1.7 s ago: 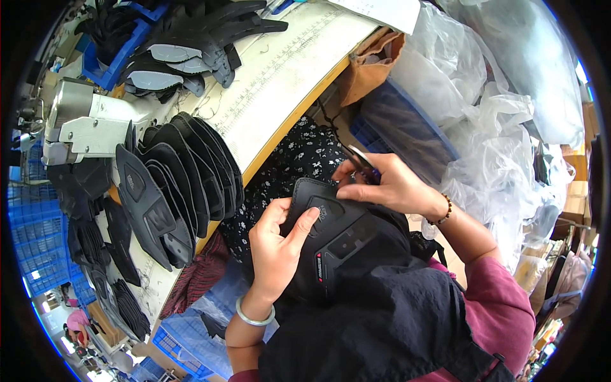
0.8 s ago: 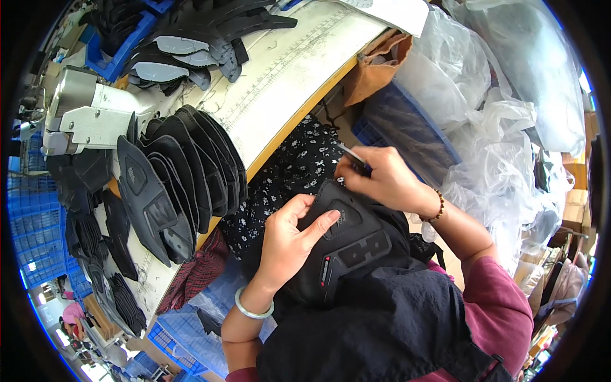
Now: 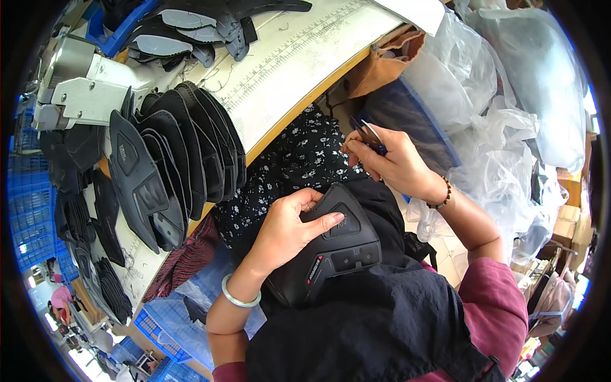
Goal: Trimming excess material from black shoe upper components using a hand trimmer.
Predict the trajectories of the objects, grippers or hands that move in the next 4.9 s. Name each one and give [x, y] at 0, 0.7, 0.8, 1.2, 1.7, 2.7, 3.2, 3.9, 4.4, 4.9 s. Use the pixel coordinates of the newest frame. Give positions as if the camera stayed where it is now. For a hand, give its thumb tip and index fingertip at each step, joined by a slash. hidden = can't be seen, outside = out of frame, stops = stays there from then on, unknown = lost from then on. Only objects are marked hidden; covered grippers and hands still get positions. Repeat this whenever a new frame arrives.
blue-handled thread snips: [370, 138] [366, 176] [357, 186] [364, 158] [358, 172] [343, 201] [342, 193] [350, 182] [375, 156] [375, 122]
black shoe upper with red label: [329, 246] [335, 247] [335, 249] [335, 248] [339, 249] [342, 252] [341, 253] [342, 249] [338, 246] [150, 205]
left hand: [341, 217]/[331, 208] [340, 221]/[333, 208] [342, 224]/[334, 211] [343, 221]/[337, 200] [333, 227]/[327, 185] [338, 235]/[324, 226] [336, 237]/[329, 227] [337, 235]/[331, 226] [333, 236]/[328, 231] [81, 219]/[87, 198]
right hand: [351, 146]/[349, 151] [356, 195]/[347, 180] [354, 201]/[346, 188] [352, 160]/[355, 153] [446, 121]/[426, 132] [337, 217]/[336, 208] [343, 201]/[341, 194] [349, 188]/[346, 175] [352, 168]/[353, 166] [349, 128]/[344, 106]

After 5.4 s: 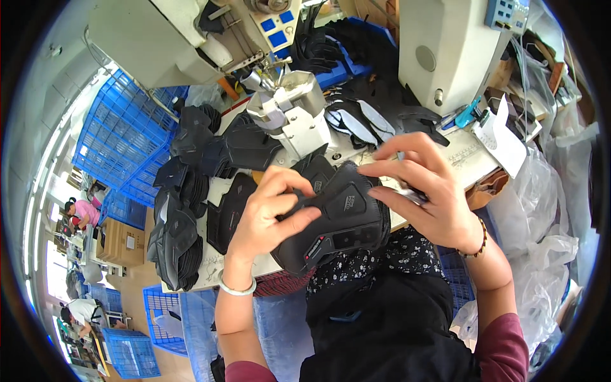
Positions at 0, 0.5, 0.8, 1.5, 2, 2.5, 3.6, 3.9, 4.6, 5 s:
blue-handled thread snips: [411, 191] [399, 221] [408, 239] [418, 179] [446, 192] [469, 203] [424, 250] [445, 258] [473, 243] [460, 258]
black shoe upper with red label: [332, 222] [371, 263] [362, 272] [295, 235] [308, 217] [304, 206] stops
black shoe upper with red label: [229, 210] [229, 210] [229, 210] [229, 210] [229, 210] [240, 205] [360, 270] [403, 288] stops
left hand: [317, 218]/[291, 216] [351, 267]/[329, 256] [353, 268]/[333, 257] [281, 224]/[264, 218] [301, 199]/[290, 199] [244, 217]/[222, 197] [361, 309]/[366, 289] [402, 287]/[382, 236] [408, 267]/[397, 262] [407, 265]/[399, 261]
right hand: [382, 190]/[374, 168] [381, 258]/[364, 241] [380, 262]/[371, 254] [392, 187]/[401, 181] [333, 134]/[337, 125] [454, 208]/[452, 194] [394, 268]/[391, 260] [426, 272]/[421, 271] [455, 246]/[454, 244] [443, 255]/[443, 251]

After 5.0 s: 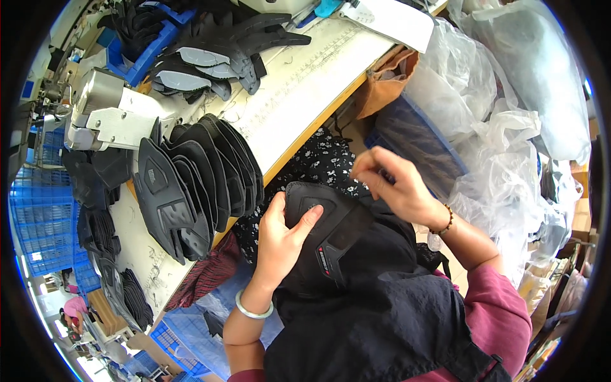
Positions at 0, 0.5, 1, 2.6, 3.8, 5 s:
blue-handled thread snips: [385, 174] [371, 197] [355, 180] [401, 138] [367, 173] [359, 136]
black shoe upper with red label: [323, 232] [325, 230] [329, 231] [338, 231] [345, 237] [332, 244]
left hand: [318, 206]/[309, 203] [322, 209]/[307, 209] [328, 208]/[314, 206] [338, 204]/[329, 203] [346, 215]/[331, 207] [336, 226]/[321, 186]
right hand: [360, 178]/[359, 172] [366, 203]/[367, 191] [341, 193]/[336, 173] [376, 132]/[380, 134] [358, 194]/[361, 191] [343, 161]/[341, 154]

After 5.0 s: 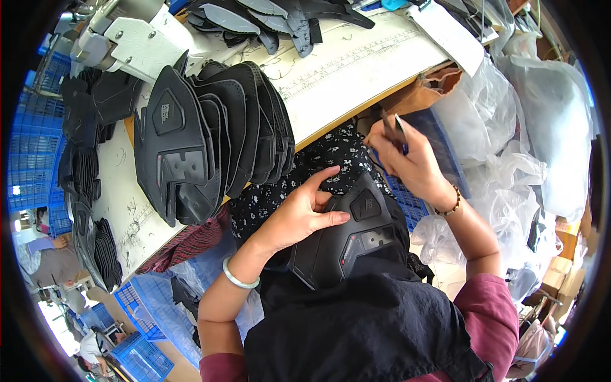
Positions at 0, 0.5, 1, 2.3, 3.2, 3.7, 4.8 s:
blue-handled thread snips: [395, 134] [361, 174] [360, 180] [381, 173] [370, 179] [401, 154] [388, 201]
black shoe upper with red label: [346, 236] [344, 241] [345, 243] [346, 240] [348, 242] [355, 231] [375, 245]
left hand: [349, 218]/[337, 173] [353, 220]/[340, 164] [358, 223]/[343, 167] [357, 215]/[345, 192] [347, 206]/[351, 213] [345, 205]/[335, 218] [360, 229]/[347, 232]
right hand: [372, 154]/[371, 146] [351, 189]/[352, 183] [355, 194]/[355, 194] [362, 189]/[357, 189] [349, 191]/[350, 187] [379, 165]/[378, 163] [374, 223]/[366, 215]

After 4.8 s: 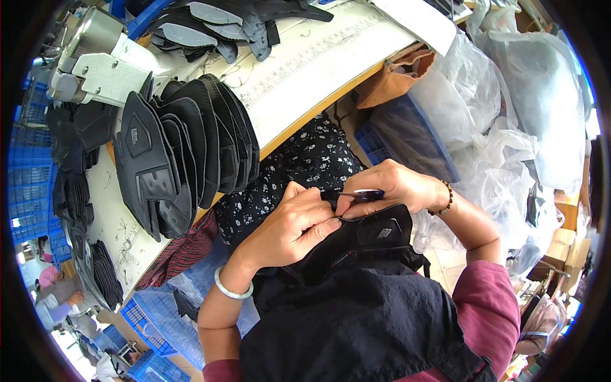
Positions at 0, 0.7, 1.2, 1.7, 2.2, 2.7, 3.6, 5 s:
blue-handled thread snips: [364, 195] [358, 167] [397, 159] [402, 152] [374, 194] [384, 201] [240, 70] [186, 134]
black shoe upper with red label: [355, 241] [343, 244] [338, 236] [341, 234] [340, 241] [340, 241] [166, 163] [102, 214]
plain black shoe upper: [93, 125] [93, 125] [93, 125] [93, 125] [93, 125] [93, 125] [93, 125] [105, 105]
left hand: [338, 226]/[326, 230] [335, 229]/[326, 228] [330, 219]/[322, 222] [324, 218]/[314, 221] [327, 219]/[318, 220] [327, 219]/[315, 221] [145, 159]/[114, 139] [94, 122]/[72, 113]
right hand: [351, 219]/[343, 211] [351, 182]/[351, 176] [377, 197]/[364, 166] [377, 155]/[378, 148] [370, 199]/[365, 185] [368, 206]/[365, 186] [221, 96]/[262, 110] [201, 146]/[199, 125]

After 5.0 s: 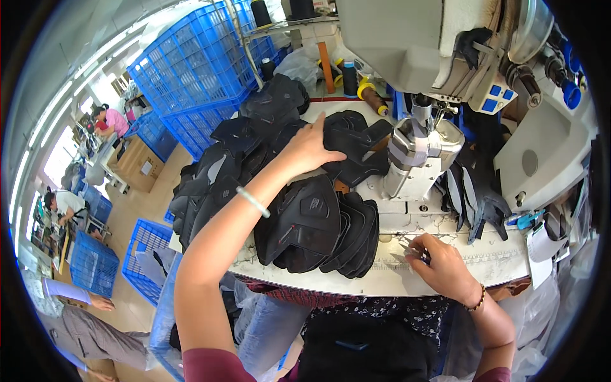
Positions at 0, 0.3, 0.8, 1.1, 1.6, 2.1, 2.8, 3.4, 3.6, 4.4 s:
blue-handled thread snips: [416, 250] [446, 252] [460, 259] [473, 262] stops
plain black shoe upper: [351, 148] [343, 133] [293, 135] [305, 130] [354, 80] [352, 72] [328, 140] [342, 152] stops
stack of black shoe uppers: hidden hidden [361, 133] [361, 133] [325, 140] [313, 138] [209, 81] [439, 283] [434, 258] [440, 254]
left hand: [339, 151]/[322, 116] [332, 130]/[322, 116] [246, 154]/[235, 139] [251, 139]/[246, 126] [321, 167]/[324, 116] [325, 158]/[331, 119] [197, 75]/[191, 70] [421, 331]/[440, 289] [445, 286]/[465, 263] [453, 279]/[454, 245]
right hand: [411, 261]/[418, 248] [446, 264]/[451, 244] [442, 269]/[450, 248] [350, 180]/[348, 171] [374, 95]/[369, 101] [374, 88]/[367, 94] [334, 134]/[329, 136] [475, 281]/[490, 248] [481, 282]/[479, 267] [457, 280]/[470, 268]

